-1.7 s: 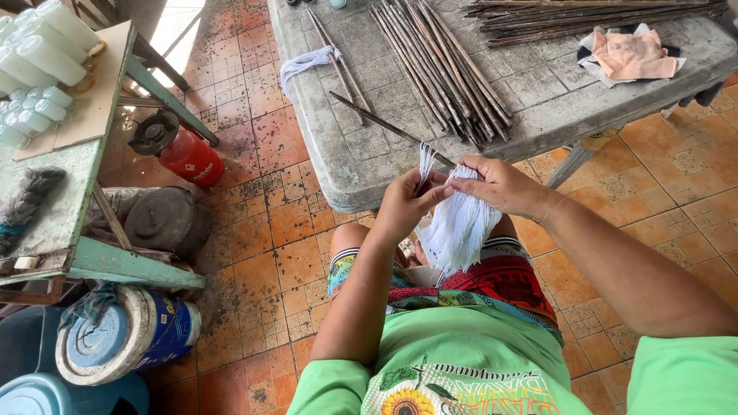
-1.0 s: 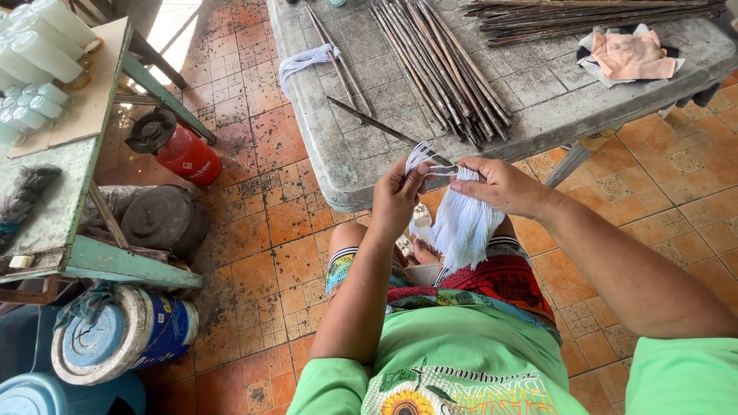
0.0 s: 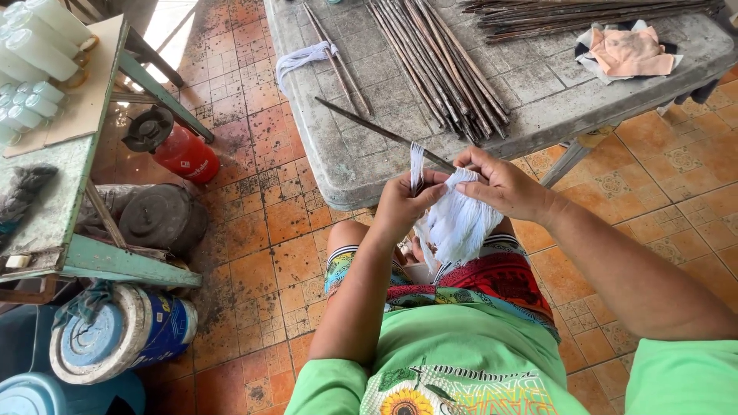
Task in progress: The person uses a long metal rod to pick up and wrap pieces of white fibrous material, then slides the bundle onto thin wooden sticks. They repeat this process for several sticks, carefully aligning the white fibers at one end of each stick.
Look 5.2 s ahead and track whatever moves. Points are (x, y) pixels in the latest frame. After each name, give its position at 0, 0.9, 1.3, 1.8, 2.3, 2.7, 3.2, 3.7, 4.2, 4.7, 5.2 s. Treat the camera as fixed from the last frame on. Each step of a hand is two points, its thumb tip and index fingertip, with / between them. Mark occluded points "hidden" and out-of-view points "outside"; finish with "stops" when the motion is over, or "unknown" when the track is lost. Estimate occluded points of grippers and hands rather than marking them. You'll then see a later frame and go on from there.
long dark pointed rod: (392, 136) (399, 124) (402, 120) (402, 120) (404, 122) (406, 119) (405, 112) (405, 111) (406, 115) (408, 117) (401, 115)
small bunch of white strings: (416, 166) (422, 162) (423, 156) (426, 159) (430, 160) (429, 158) (430, 154) (429, 154) (431, 155) (432, 157) (420, 146)
left hand: (447, 188)/(444, 178) (441, 183)/(442, 177) (435, 170)/(433, 170) (452, 187)/(445, 182) (455, 184)/(449, 180) (450, 186)/(445, 181) (450, 176)/(446, 172) (445, 176)/(441, 175) (442, 174)/(443, 179) (455, 187)/(449, 182) (427, 164)/(434, 168)
right hand: (460, 186)/(457, 171) (454, 182)/(451, 171) (458, 180)/(458, 175) (455, 180)/(457, 178) (460, 181)/(462, 178) (456, 181)/(459, 180) (454, 174)/(461, 178) (450, 174)/(459, 179) (452, 176)/(460, 179) (459, 176)/(465, 179) (461, 173)/(462, 173)

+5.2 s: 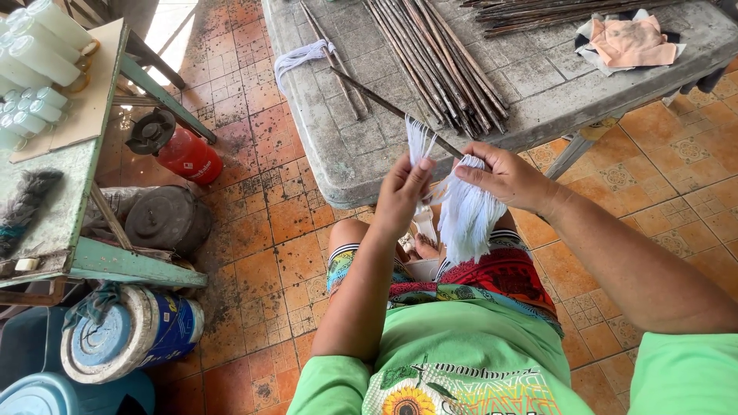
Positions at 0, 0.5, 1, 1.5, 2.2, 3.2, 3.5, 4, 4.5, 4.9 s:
long dark pointed rod: (399, 113) (403, 115) (402, 113) (398, 112) (400, 127) (445, 163) (445, 194) (416, 181) (432, 166) (432, 181)
large bundle of white strings: (469, 212) (468, 211) (465, 210) (468, 213) (471, 218) (484, 224) (462, 248) (454, 273) (458, 273) (465, 281)
small bunch of white strings: (419, 144) (423, 150) (423, 149) (420, 150) (424, 159) (421, 165) (414, 187) (425, 215) (443, 194) (440, 210)
left hand: (425, 162)/(433, 166) (452, 188)/(445, 175) (448, 181)/(443, 178) (445, 177)/(440, 168) (458, 198)/(453, 188) (384, 172)/(390, 154) (391, 149)/(425, 159) (431, 188)/(437, 177) (418, 120)/(419, 117) (426, 127)/(419, 124)
right hand: (460, 171)/(461, 170) (458, 175)/(452, 165) (457, 177)/(458, 173) (453, 173)/(458, 174) (456, 182)/(463, 184) (468, 181)/(470, 186) (461, 207)/(462, 220) (435, 206)/(433, 208) (464, 203)/(442, 174) (458, 211)/(436, 185)

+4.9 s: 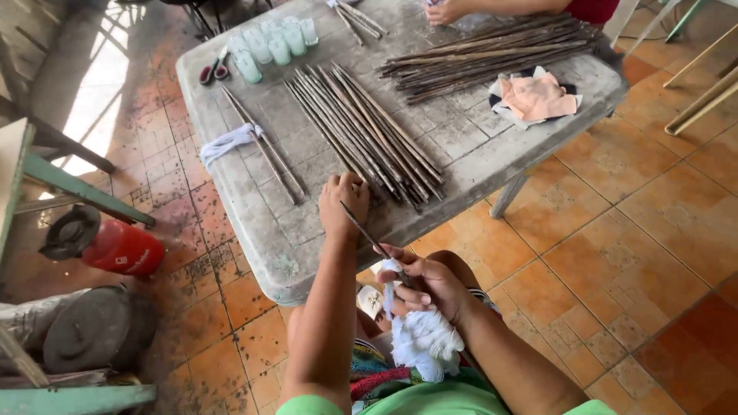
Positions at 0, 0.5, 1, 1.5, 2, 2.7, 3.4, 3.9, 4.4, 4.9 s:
long dark pointed rod: (376, 244) (373, 244) (375, 246) (376, 248) (375, 247) (368, 244) (368, 250) (378, 246) (379, 245) (363, 257)
small bunch of white strings: (390, 272) (388, 261) (388, 263) (389, 262) (385, 263) (375, 270) (369, 282) (370, 287) (369, 287) (366, 293)
thin wooden stick: (319, 129) (315, 127) (315, 127) (314, 126) (302, 114) (168, 218) (197, 312) (197, 282) (191, 279) (190, 267)
left hand: (364, 187)/(357, 186) (360, 186)/(354, 185) (354, 182)/(350, 175) (343, 180)/(338, 170) (338, 173)/(340, 163) (212, 271)/(190, 244) (213, 306)/(207, 302) (226, 270)/(209, 272) (232, 265)/(214, 269) (250, 255)/(232, 261)
right hand: (407, 270)/(382, 248) (404, 271)/(378, 252) (404, 271)/(377, 253) (404, 271)/(379, 252) (405, 272)/(380, 255) (398, 270)/(371, 252) (397, 273)/(366, 265) (406, 270)/(364, 260) (403, 264)/(365, 264) (388, 271)/(355, 278)

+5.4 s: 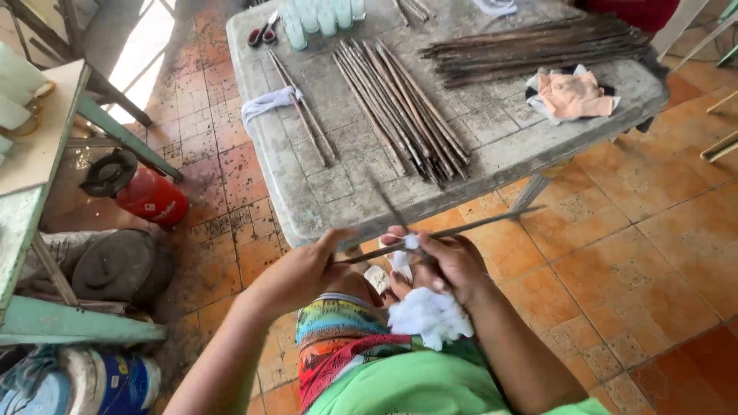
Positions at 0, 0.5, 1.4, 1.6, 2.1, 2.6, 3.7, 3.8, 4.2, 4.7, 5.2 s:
long dark pointed rod: (399, 219) (389, 227) (417, 213) (421, 213) (400, 219) (330, 205) (362, 163) (365, 158) (388, 164) (385, 167) (384, 169)
large bundle of white strings: (430, 316) (432, 312) (425, 316) (426, 317) (422, 314) (382, 245) (395, 243) stops
small bunch of white strings: (407, 247) (369, 209) (255, 112) (259, 112) stops
thin wooden stick: (386, 250) (335, 212) (283, 116) (285, 107) (291, 109) stops
left hand: (344, 269)/(351, 245) (288, 263)/(298, 246) (294, 150)/(285, 128) (311, 148)/(298, 132) (365, 190)/(384, 192) (268, 176)/(295, 188) (399, 209)/(395, 197) (402, 210)/(396, 197) (381, 207)/(381, 197) (383, 207)/(381, 201) (384, 208)/(381, 208)
right hand: (417, 227)/(389, 234) (407, 246)/(390, 215) (431, 239)/(412, 216) (435, 238)/(415, 217) (418, 241)/(405, 233) (434, 253)/(411, 208) (394, 197)/(392, 185) (398, 199)/(397, 188) (400, 208)/(399, 198) (400, 211)/(399, 206) (395, 211)/(394, 210)

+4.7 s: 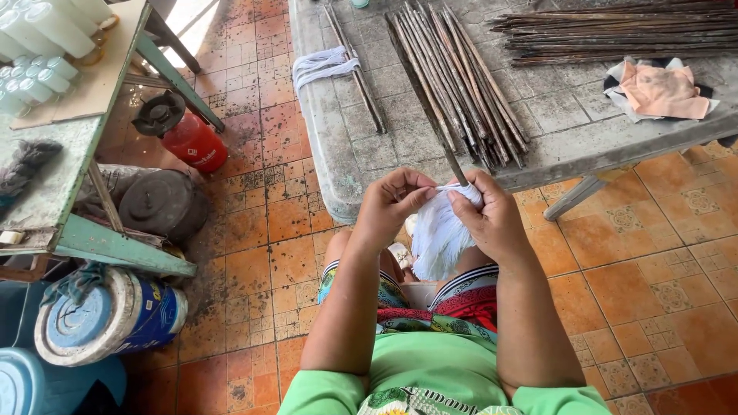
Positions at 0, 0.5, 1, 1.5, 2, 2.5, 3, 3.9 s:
long dark pointed rod: (445, 148) (444, 149) (428, 144) (417, 154) (428, 133) (413, 136) (416, 132) (423, 136)
small bunch of white strings: hidden hidden (424, 200) (412, 183) (419, 169) (414, 175) (414, 168) (419, 169)
left hand: (437, 191)/(434, 183) (437, 192)/(434, 191) (428, 182)/(429, 186) (405, 162)/(412, 164) (440, 200)/(438, 197) (429, 179)/(427, 178) (438, 205)/(431, 198) (426, 198)/(427, 193)
right hand: (453, 197)/(452, 191) (449, 197)/(447, 194) (445, 201)/(444, 205) (442, 209)/(440, 209) (449, 204)/(445, 194) (443, 209)/(441, 207) (442, 206)/(441, 202) (448, 206)/(445, 206)

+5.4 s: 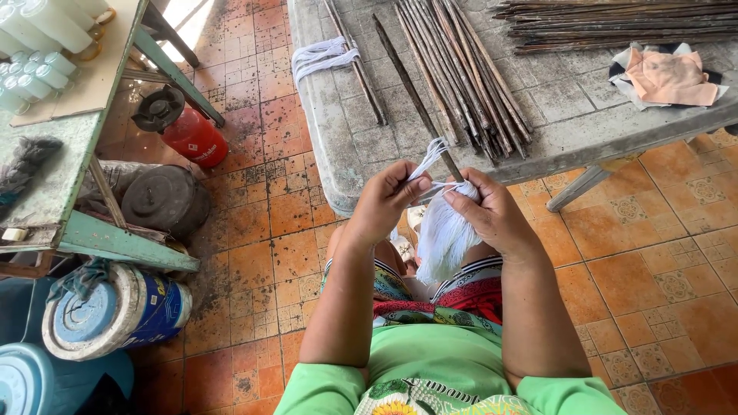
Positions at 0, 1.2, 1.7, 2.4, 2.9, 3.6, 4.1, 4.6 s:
long dark pointed rod: (429, 126) (422, 131) (426, 131) (415, 133) (422, 135) (412, 125) (407, 129) (412, 126)
small bunch of white strings: (426, 160) (422, 165) (424, 167) (421, 169) (425, 171) (411, 158) (410, 163) (408, 154)
left hand: (429, 180)/(428, 186) (437, 202)/(432, 194) (445, 200)/(441, 188) (444, 195)/(436, 184) (434, 198)/(431, 191) (422, 189)/(416, 183) (426, 174)/(425, 172) (412, 162)/(413, 172)
right hand: (448, 196)/(444, 193) (458, 194)/(455, 182) (447, 198)/(444, 191) (441, 200)/(440, 199) (451, 201)/(448, 202) (444, 198)/(443, 203) (440, 199)/(440, 206) (443, 195)/(438, 195)

